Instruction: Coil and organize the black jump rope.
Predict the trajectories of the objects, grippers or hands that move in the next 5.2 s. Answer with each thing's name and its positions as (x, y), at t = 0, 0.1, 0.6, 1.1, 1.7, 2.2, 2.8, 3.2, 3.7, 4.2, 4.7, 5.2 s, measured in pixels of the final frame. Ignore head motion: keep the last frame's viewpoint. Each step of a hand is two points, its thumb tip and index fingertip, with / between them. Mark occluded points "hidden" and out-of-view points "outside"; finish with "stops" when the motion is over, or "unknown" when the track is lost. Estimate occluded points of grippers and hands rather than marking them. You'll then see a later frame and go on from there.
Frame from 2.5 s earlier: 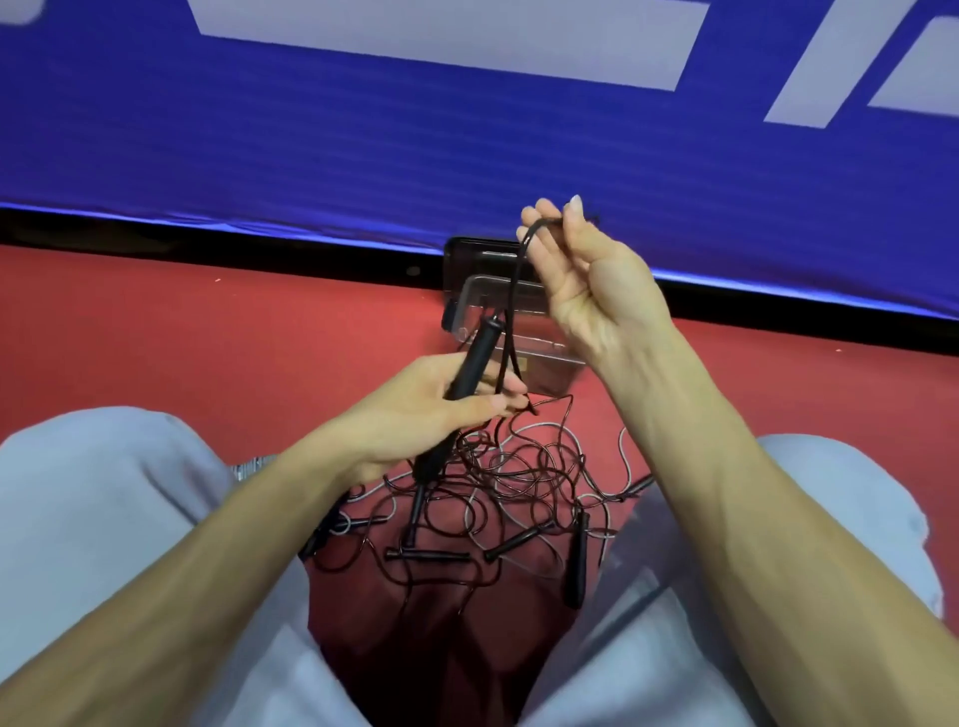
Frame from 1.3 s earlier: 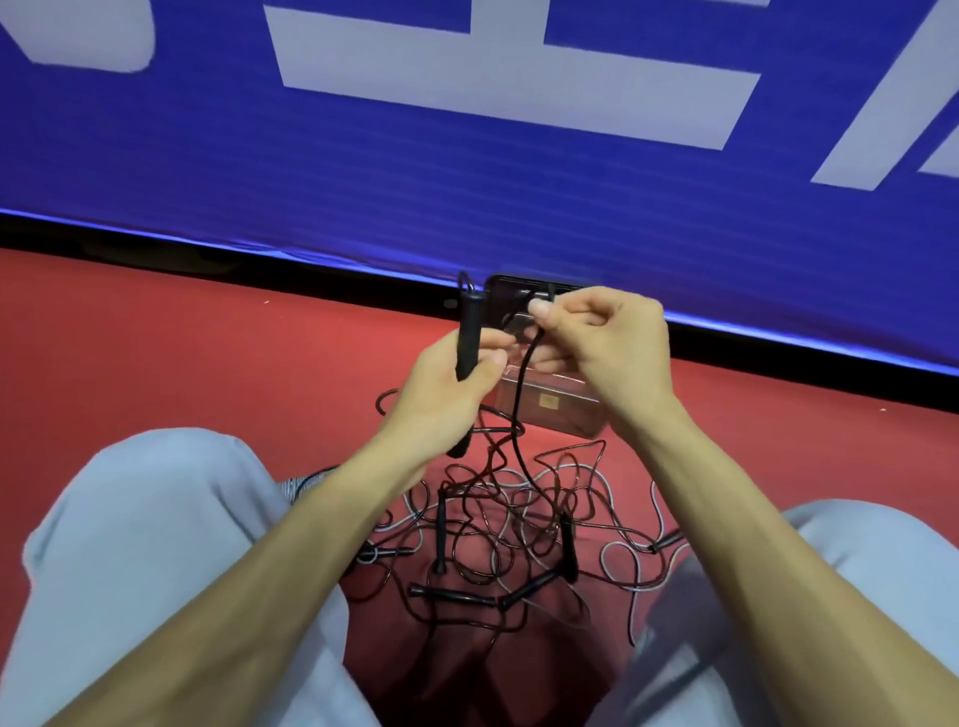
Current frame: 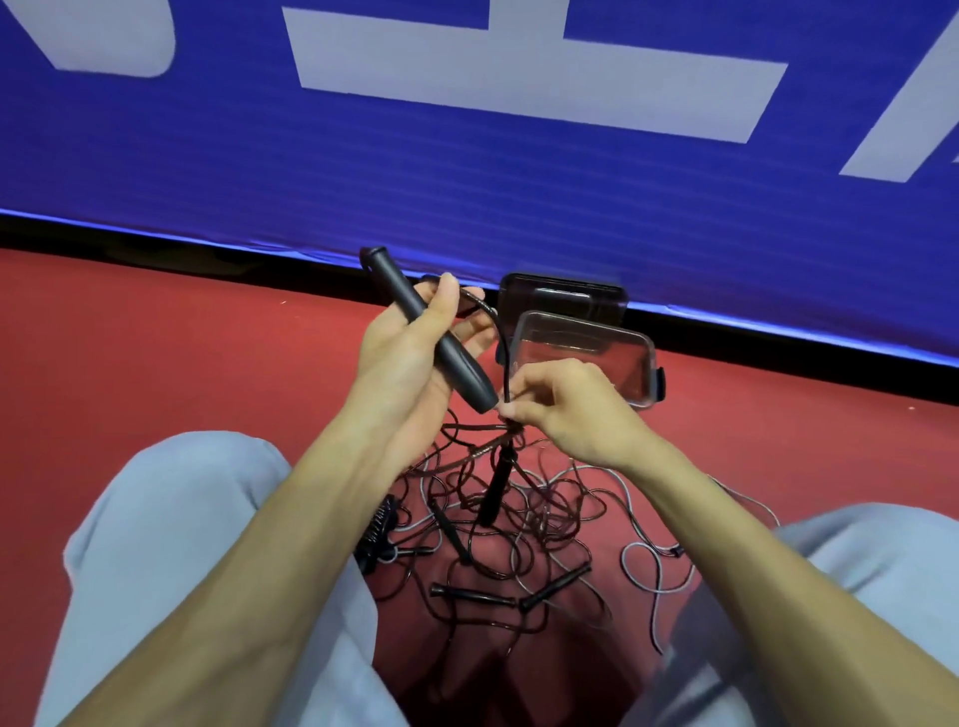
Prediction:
black jump rope with thick handles: (437, 337) (439, 337) (514, 375) (521, 372) (510, 375) (544, 404) (523, 376) (531, 377) (537, 357) (431, 312) (442, 311) (489, 353)
left hand: (453, 277)/(465, 286) (458, 282)/(471, 288) (530, 375)/(545, 368) (539, 371)/(545, 365) (511, 354)/(522, 349) (562, 371)/(579, 377) (534, 384)/(530, 359) (556, 397)/(547, 400) (533, 384)/(514, 392) (466, 335)/(458, 341) (475, 325)/(468, 340) (524, 346)/(500, 336)
right hand: (495, 409)/(504, 413) (508, 388)/(510, 390) (585, 298)/(595, 318) (564, 313)/(561, 334) (595, 288)/(595, 301) (604, 282)/(598, 281) (540, 316)/(560, 376) (557, 296)/(571, 361) (622, 252)/(608, 340) (516, 392)/(525, 415) (537, 423)/(556, 437) (566, 379)/(579, 391)

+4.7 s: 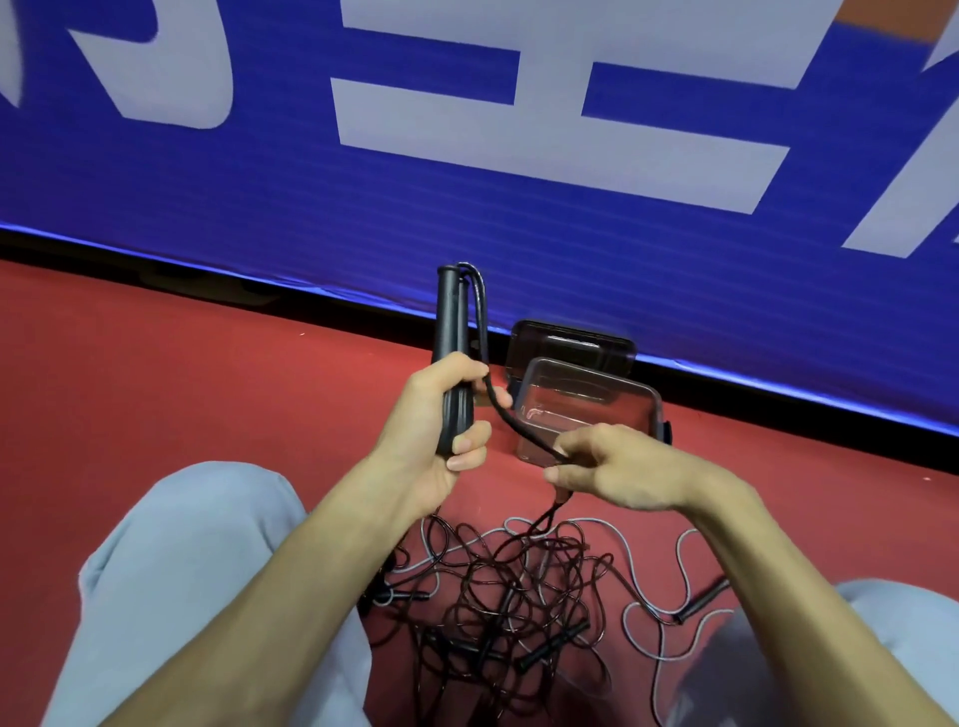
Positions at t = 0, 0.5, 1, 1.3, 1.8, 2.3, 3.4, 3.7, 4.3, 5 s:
black jump rope with thick handles: (456, 360) (498, 403) (570, 484) (524, 386) (494, 406) (548, 488) (516, 430) (535, 464) (548, 470) (518, 387)
left hand: (486, 376)/(479, 390) (532, 398)/(509, 386) (568, 470)/(600, 472) (484, 384)/(515, 383) (478, 374)/(466, 427) (564, 527)/(514, 499) (516, 469)/(505, 438) (514, 492)/(518, 481) (573, 497)/(551, 466) (498, 415)/(540, 355)
right hand: (541, 473)/(559, 489) (570, 433)/(582, 446) (576, 419)/(597, 421) (562, 401)/(559, 430) (521, 472)/(529, 493) (549, 460)/(573, 436) (559, 409)/(554, 397) (557, 420)/(568, 433) (572, 424)/(590, 447) (541, 437)/(559, 478)

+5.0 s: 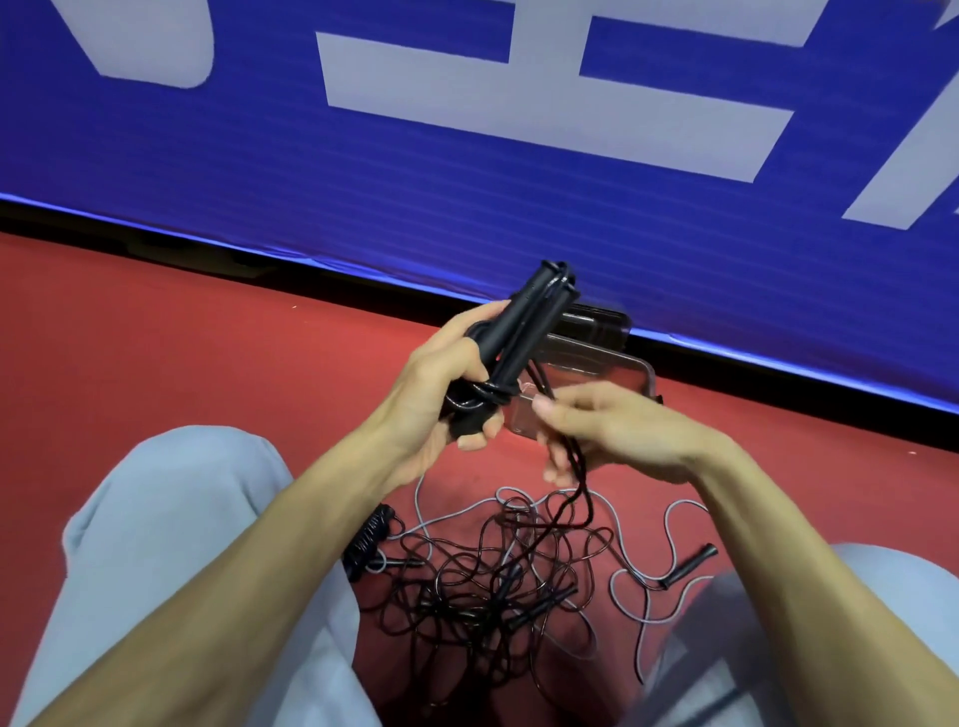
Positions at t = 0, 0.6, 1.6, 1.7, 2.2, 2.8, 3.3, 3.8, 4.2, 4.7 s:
black jump rope with thick handles: (506, 352) (499, 397) (521, 368) (507, 356) (486, 371) (540, 470) (499, 393) (464, 350) (505, 423) (539, 412)
left hand: (485, 380)/(529, 320) (498, 428)/(509, 382) (522, 399)/(546, 325) (510, 376)/(533, 317) (490, 400)/(487, 375) (558, 502)/(514, 480) (499, 386)/(521, 337) (475, 375)/(461, 355) (503, 456)/(505, 416) (555, 426)/(549, 420)
right hand: (528, 402)/(546, 444) (515, 418)/(527, 423) (571, 328)/(545, 374) (540, 367)/(538, 425) (509, 445)/(539, 456) (523, 394)/(543, 389) (538, 359)/(542, 413) (531, 432)/(549, 454) (526, 408)/(521, 411) (568, 365)/(577, 381)

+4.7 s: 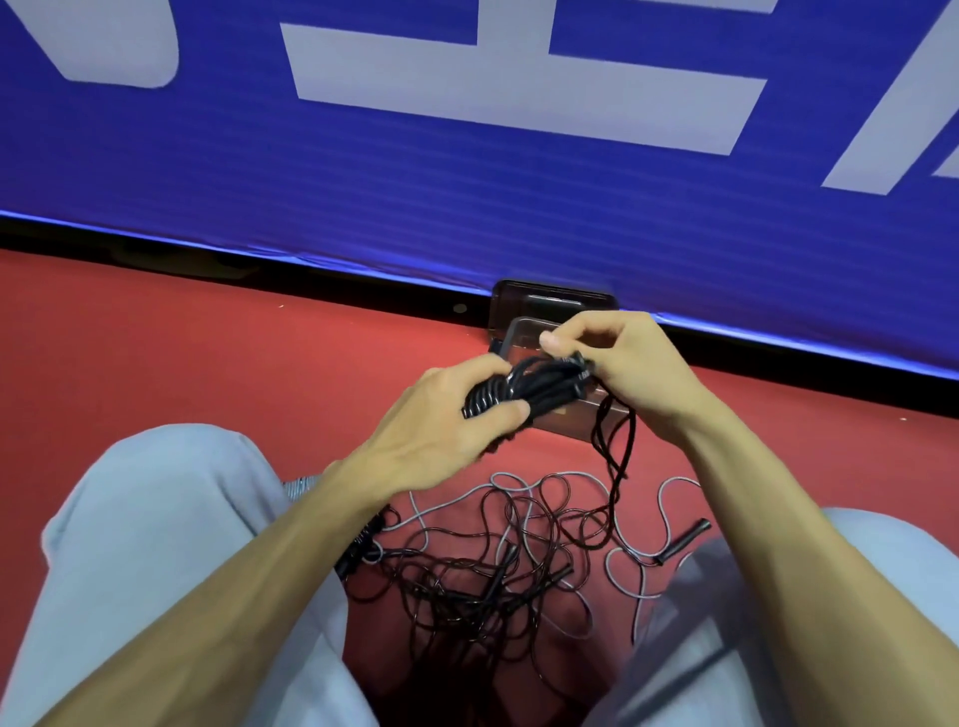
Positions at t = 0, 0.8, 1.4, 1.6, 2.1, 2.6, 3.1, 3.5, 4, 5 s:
black jump rope with thick handles: (512, 393) (441, 355) (522, 442) (514, 422) (450, 366) (463, 391) (499, 427) (470, 391) (424, 358) (507, 438)
left hand: (527, 406)/(522, 400) (455, 377)/(440, 347) (549, 473)/(533, 430) (521, 448)/(513, 427) (458, 333)/(471, 321) (467, 412)/(478, 371) (538, 454)/(512, 432) (490, 353)/(498, 376) (437, 311)/(446, 320) (540, 475)/(494, 446)
right hand: (540, 345)/(550, 360) (491, 397)/(525, 422) (525, 351)/(531, 358) (538, 340)/(545, 354) (527, 385)/(550, 404) (494, 421)/(489, 422) (512, 376)/(516, 355) (518, 363)/(529, 374) (500, 390)/(512, 401) (493, 390)/(506, 391)

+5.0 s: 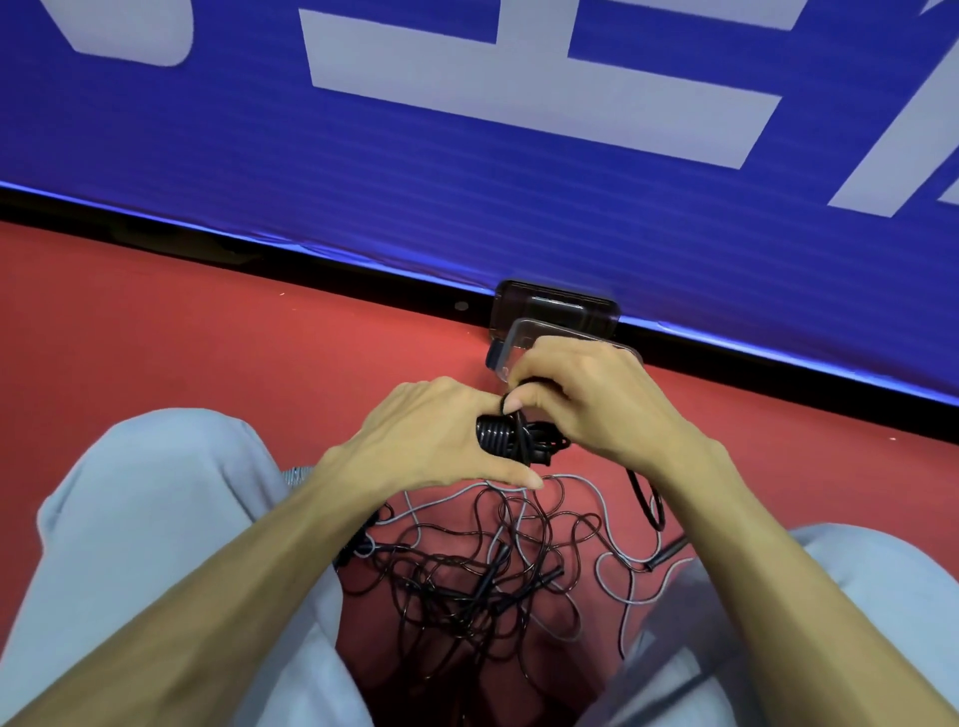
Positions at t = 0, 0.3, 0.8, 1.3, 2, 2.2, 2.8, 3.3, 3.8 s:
black jump rope with thick handles: (512, 438) (505, 401) (466, 384) (449, 353) (508, 407) (483, 405) (478, 395) (484, 400) (486, 413)
left hand: (544, 477)/(499, 445) (554, 426)/(547, 413) (498, 336)/(512, 324) (485, 362)/(468, 321) (559, 429)/(559, 382) (538, 373)/(539, 342) (506, 324)/(528, 364) (502, 331)/(523, 342) (498, 337)/(525, 370)
right hand: (502, 390)/(514, 391) (542, 343)/(543, 372) (526, 352)/(529, 401) (504, 424)/(511, 435) (537, 365)/(538, 380) (538, 361)/(545, 388) (555, 320)/(563, 296) (544, 315)/(541, 287) (515, 343)/(516, 276)

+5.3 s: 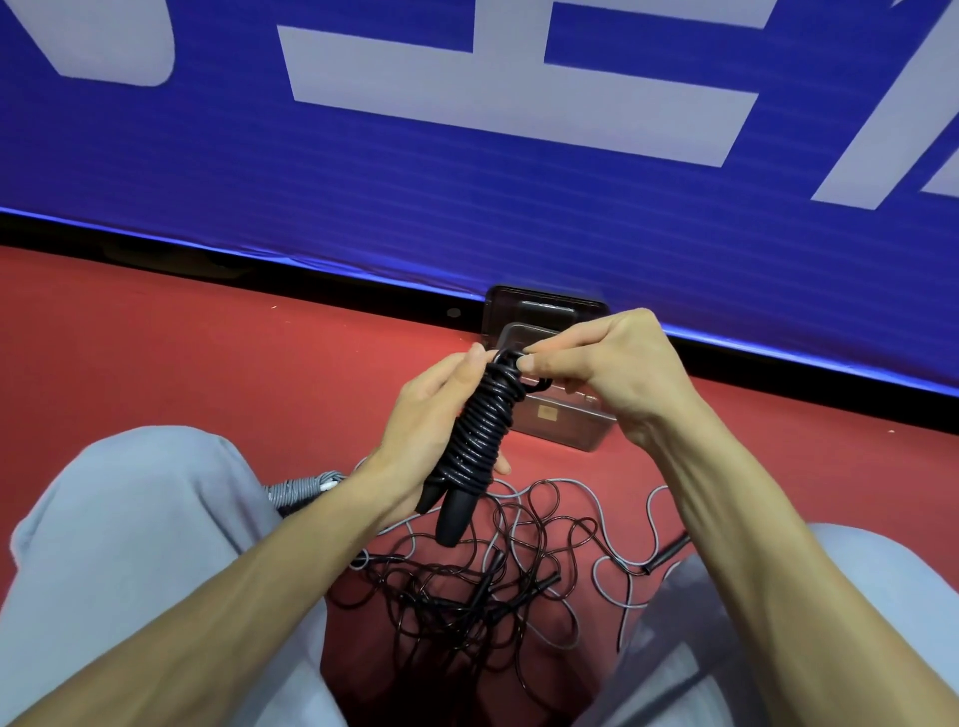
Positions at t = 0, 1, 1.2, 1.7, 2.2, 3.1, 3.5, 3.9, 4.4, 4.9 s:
black jump rope with thick handles: (477, 435) (483, 437) (475, 439) (468, 423) (468, 425) (463, 423) (461, 435) (466, 406) (466, 436) (463, 442)
left hand: (490, 355)/(515, 364) (499, 363)/(521, 333) (499, 372)/(522, 339) (479, 350)/(499, 320) (483, 366)/(500, 321) (476, 362)/(493, 319) (478, 372)/(501, 330) (501, 394)/(462, 295) (508, 428)/(506, 406) (494, 426)/(496, 393)
right hand: (516, 366)/(522, 360) (522, 380)/(525, 367) (520, 390)/(524, 375) (495, 353)/(502, 343) (487, 353)/(500, 346) (507, 355)/(501, 339) (494, 362)/(523, 331) (488, 348)/(496, 363) (493, 383)/(500, 394) (509, 340)/(512, 347)

